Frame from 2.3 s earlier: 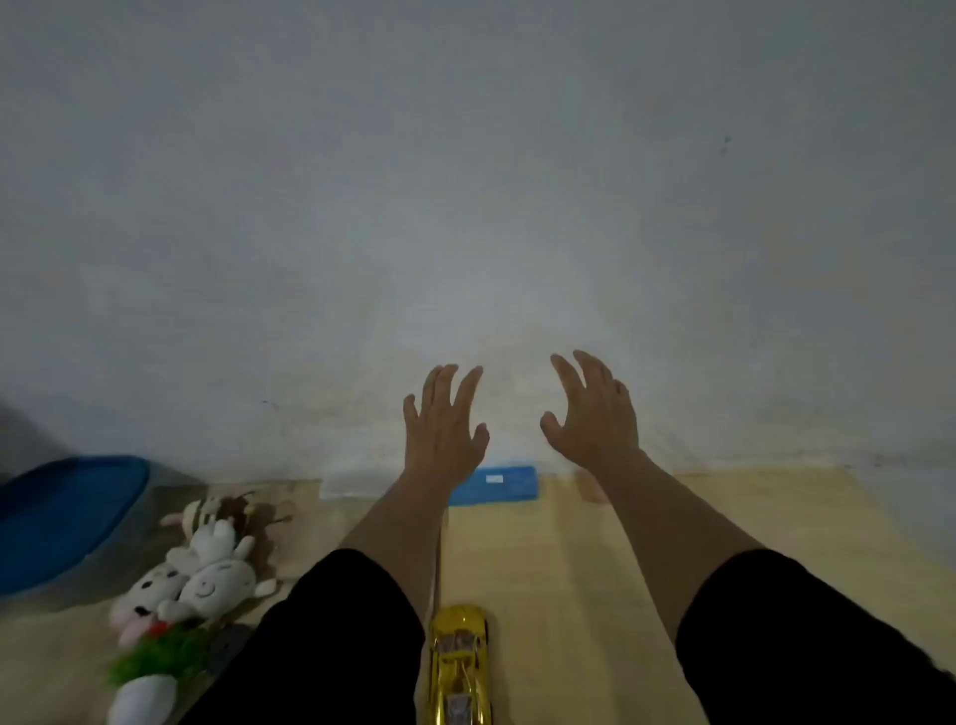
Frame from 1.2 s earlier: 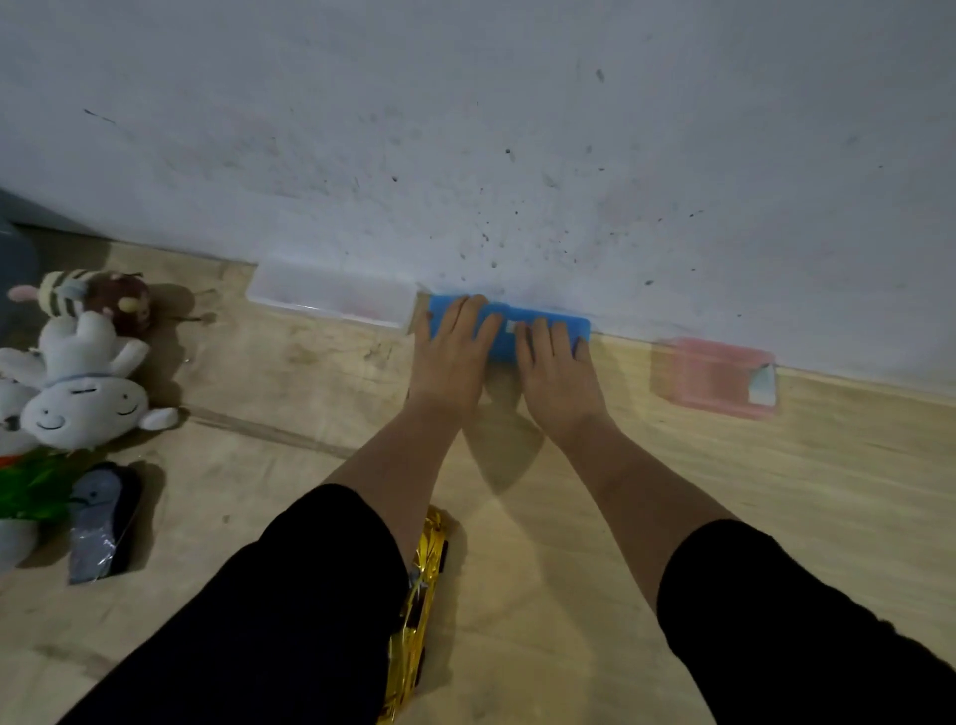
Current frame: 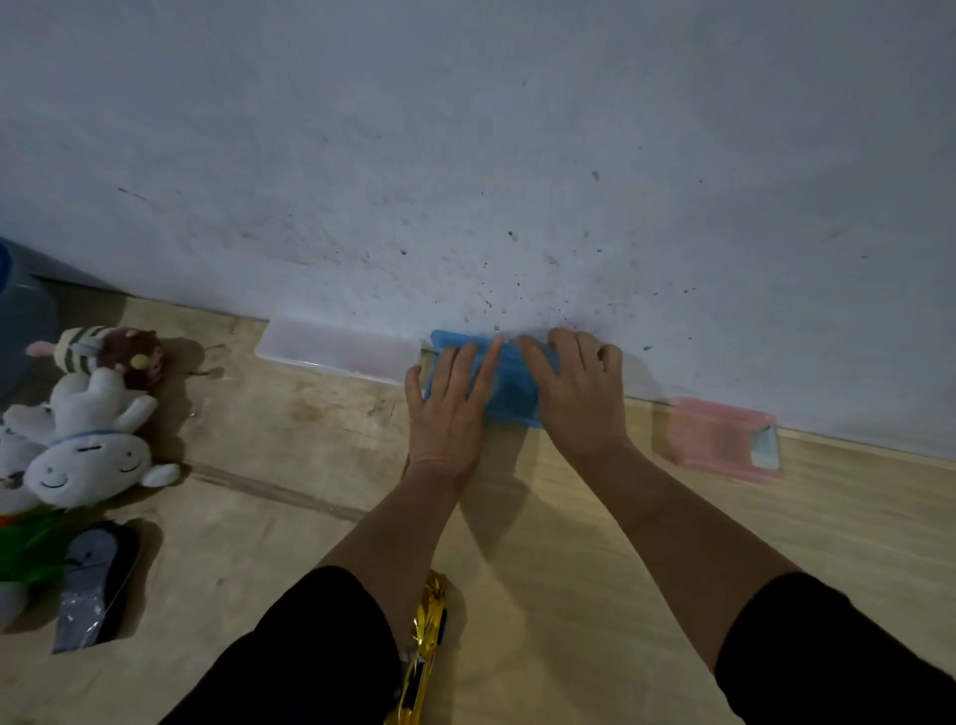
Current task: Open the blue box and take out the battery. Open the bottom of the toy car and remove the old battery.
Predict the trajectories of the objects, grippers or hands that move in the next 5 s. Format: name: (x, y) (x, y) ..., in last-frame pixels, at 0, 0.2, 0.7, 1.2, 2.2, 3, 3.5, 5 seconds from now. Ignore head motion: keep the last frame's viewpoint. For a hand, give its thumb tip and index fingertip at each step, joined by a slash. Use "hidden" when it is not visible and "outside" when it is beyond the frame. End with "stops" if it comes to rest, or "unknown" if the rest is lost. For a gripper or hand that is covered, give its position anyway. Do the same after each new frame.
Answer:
clear plastic box: (338, 350) (338, 350) (338, 350) (338, 350) (338, 350) (356, 353) (369, 359) (354, 339)
bunch of blue AA batteries: hidden hidden hidden hidden (513, 432) (536, 445) stops
left hand: (472, 418)/(482, 339) (459, 417)/(481, 329) (456, 419)/(481, 332) (473, 417)/(482, 333) (476, 424)/(482, 378) (295, 367)/(306, 317) (299, 388)/(301, 341) (293, 362)/(267, 281)
right hand: (548, 366)/(536, 337) (523, 439)/(521, 399) (512, 423)/(524, 381) (490, 432)/(500, 413) (510, 432)/(521, 383) (350, 398)/(339, 347) (365, 399)/(354, 341) (315, 386)/(318, 336)

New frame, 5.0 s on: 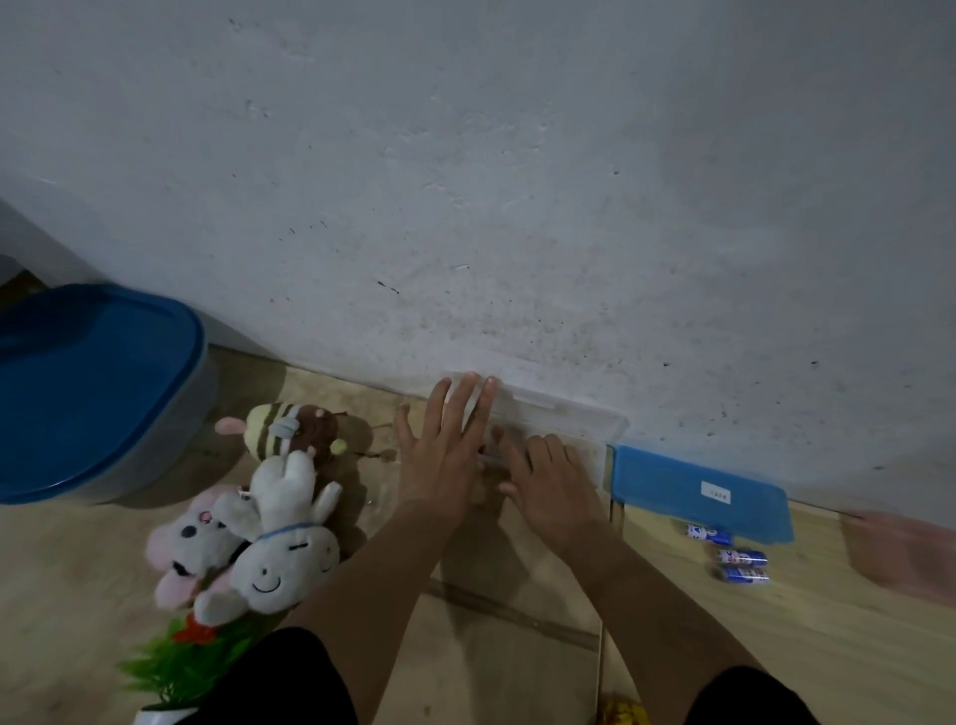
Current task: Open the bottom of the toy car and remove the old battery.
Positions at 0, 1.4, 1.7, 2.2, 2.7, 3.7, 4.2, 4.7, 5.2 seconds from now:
clear plastic box: (533, 428) (537, 461) stops
gold toy car: (624, 713) (624, 713) outside outside outside outside outside (666, 704) (638, 688)
left hand: (477, 451)/(482, 373) outside/(677, 687) outside outside/(648, 720) outside outside outside outside/(705, 720) outside/(671, 718)
right hand: (495, 477)/(498, 423) outside outside outside outside outside outside outside/(740, 712) outside/(776, 688)

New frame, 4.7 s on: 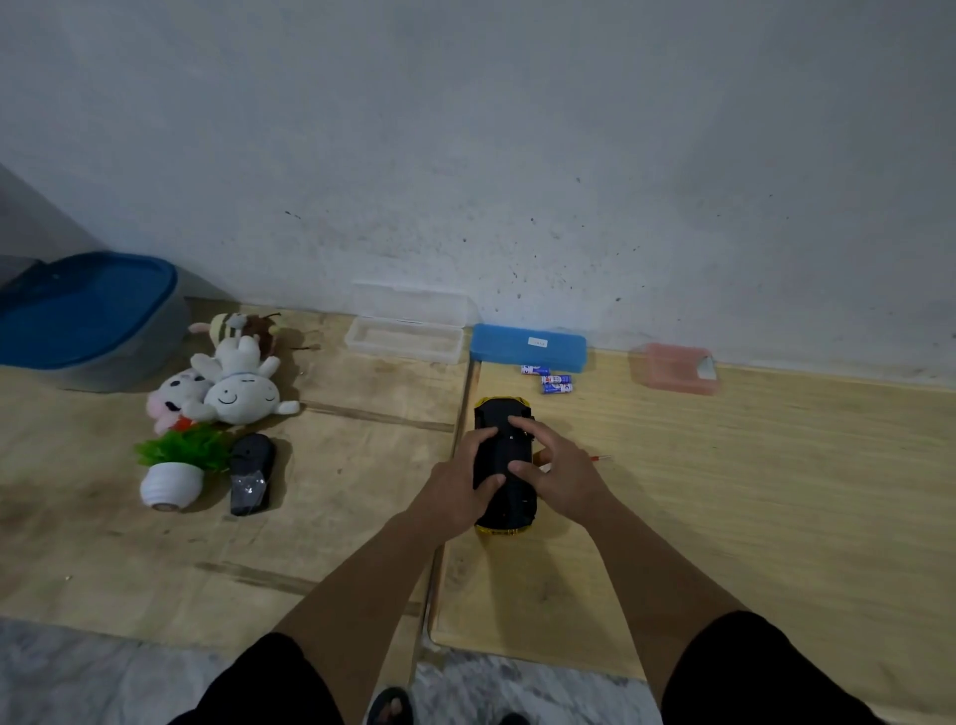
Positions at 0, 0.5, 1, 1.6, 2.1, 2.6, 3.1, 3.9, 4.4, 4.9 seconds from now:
gold toy car: (503, 465) (490, 461) (483, 463) (496, 468) (498, 472) (495, 479) (487, 476) (491, 471) (490, 471) (503, 471)
red and clear screwdriver: (575, 457) (583, 458) (562, 426) (537, 388) (525, 393) (511, 404) (499, 405) (502, 399) (502, 390) (513, 393)
black battery cover: (503, 465) (491, 461) (484, 463) (497, 467) (499, 472) (497, 478) (489, 474) (493, 469) (491, 467) (504, 469)
left hand: (504, 469)/(492, 424) (498, 500)/(475, 430) (487, 499)/(466, 433) (500, 504)/(478, 435) (501, 508)/(479, 438) (501, 514)/(481, 444) (494, 510)/(472, 442) (498, 507)/(479, 443) (499, 505)/(480, 442) (508, 508)/(490, 440)
right hand: (510, 460)/(508, 414) (523, 438)/(523, 393) (542, 418)/(527, 363) (549, 360)/(560, 331) (532, 365)/(532, 336) (505, 373)/(493, 350) (485, 376)/(486, 365) (482, 371)/(480, 354) (496, 368)/(486, 348) (502, 367)/(496, 347)

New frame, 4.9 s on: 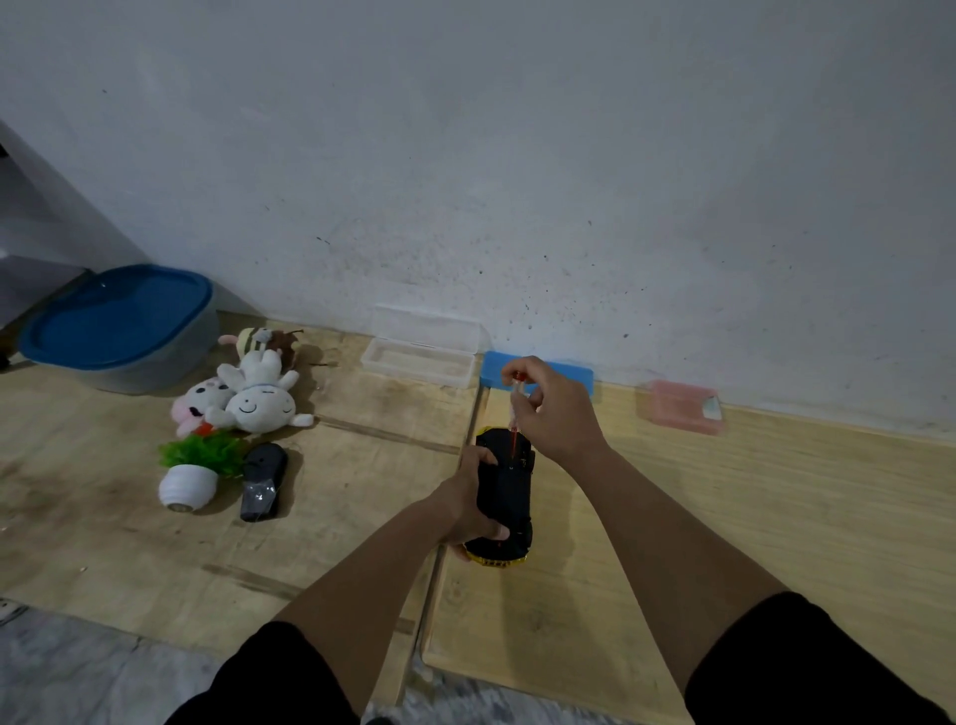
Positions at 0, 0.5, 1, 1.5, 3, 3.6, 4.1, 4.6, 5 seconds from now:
gold toy car: (503, 495) (506, 494) (509, 488) (515, 485) (510, 480) (522, 481) (539, 484) (555, 496) (560, 509)
red and clear screwdriver: (517, 419) (522, 420) (519, 411) (526, 405) (523, 394) (602, 601) (611, 585) (622, 567) (622, 567)
black battery cover: (505, 493) (509, 493) (511, 487) (519, 485) (513, 478) (531, 476) (548, 476) (654, 509) (645, 542)
left hand: (506, 532)/(493, 463) (507, 531)/(495, 464) (509, 524)/(494, 456) (519, 519)/(506, 455) (514, 511)/(501, 448) (526, 512)/(524, 451) (545, 515)/(534, 453) (556, 529)/(547, 449) (562, 541)/(553, 462)
right hand: (508, 393)/(503, 374) (500, 396)/(503, 378) (510, 382)/(508, 346) (503, 385)/(508, 363) (510, 373)/(510, 345) (594, 517)/(608, 470) (546, 472)/(554, 449) (665, 510)/(662, 472) (647, 541)/(646, 501)

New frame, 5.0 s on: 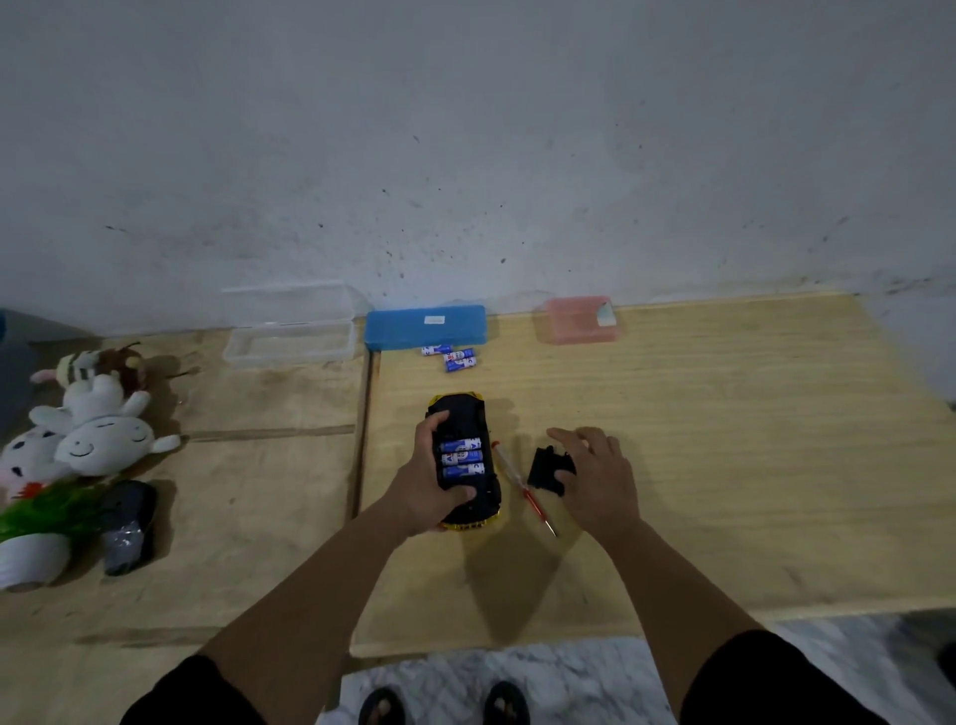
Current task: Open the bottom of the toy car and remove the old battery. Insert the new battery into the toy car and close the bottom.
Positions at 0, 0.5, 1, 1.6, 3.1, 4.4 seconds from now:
gold toy car: (463, 460) (441, 429) (445, 461) (421, 428) (401, 427) (395, 430)
bunch of blue AA batteries: (462, 457) (446, 426) (444, 456) (423, 427) (418, 422) (430, 418)
left hand: (470, 493)/(448, 414) (471, 467)/(407, 373) (440, 499)/(423, 403) (429, 471)/(395, 384) (415, 468)/(377, 388) (407, 466)/(368, 389)
right hand: (559, 466)/(551, 427) (456, 428)/(437, 392) (449, 439)/(420, 421) (425, 408)/(416, 398) (420, 412)/(412, 395) (408, 424)/(416, 407)

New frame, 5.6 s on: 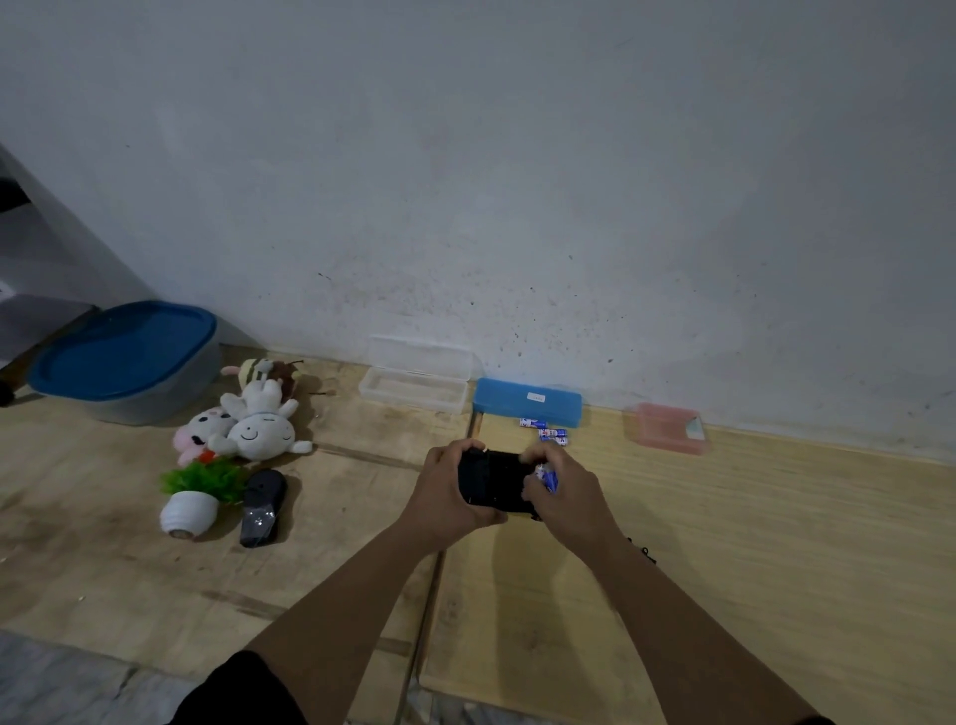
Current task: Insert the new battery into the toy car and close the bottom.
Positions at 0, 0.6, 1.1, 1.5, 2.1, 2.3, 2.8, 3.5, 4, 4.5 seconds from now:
pink plastic box: (669, 429) (669, 429) (669, 429) (669, 429) (669, 429) (669, 429) (669, 429) (669, 425) (673, 418) (677, 402)
gold toy car: (511, 483) (501, 459) (490, 457) (487, 515) (491, 548) (483, 527) stops
bunch of blue AA batteries: (547, 478) (552, 517) (545, 523) (522, 576) (531, 585) (549, 559) hidden hidden hidden hidden
left hand: (505, 519)/(481, 443) (503, 480)/(470, 395) (492, 431)/(448, 390) (508, 466)/(472, 420) (508, 505)/(495, 477) (508, 492)/(494, 464) (649, 437)/(636, 396) (648, 443)/(647, 408) (650, 432)/(655, 392) (662, 449)/(655, 374)
right hand: (525, 475)/(517, 456) (514, 505)/(514, 456) (506, 519)/(506, 465) (487, 567)/(495, 502) (495, 581)/(498, 524) (508, 552)/(521, 498) (675, 441)/(678, 416) (684, 453)/(666, 429) (686, 437)/(671, 414) (679, 425)/(660, 410)

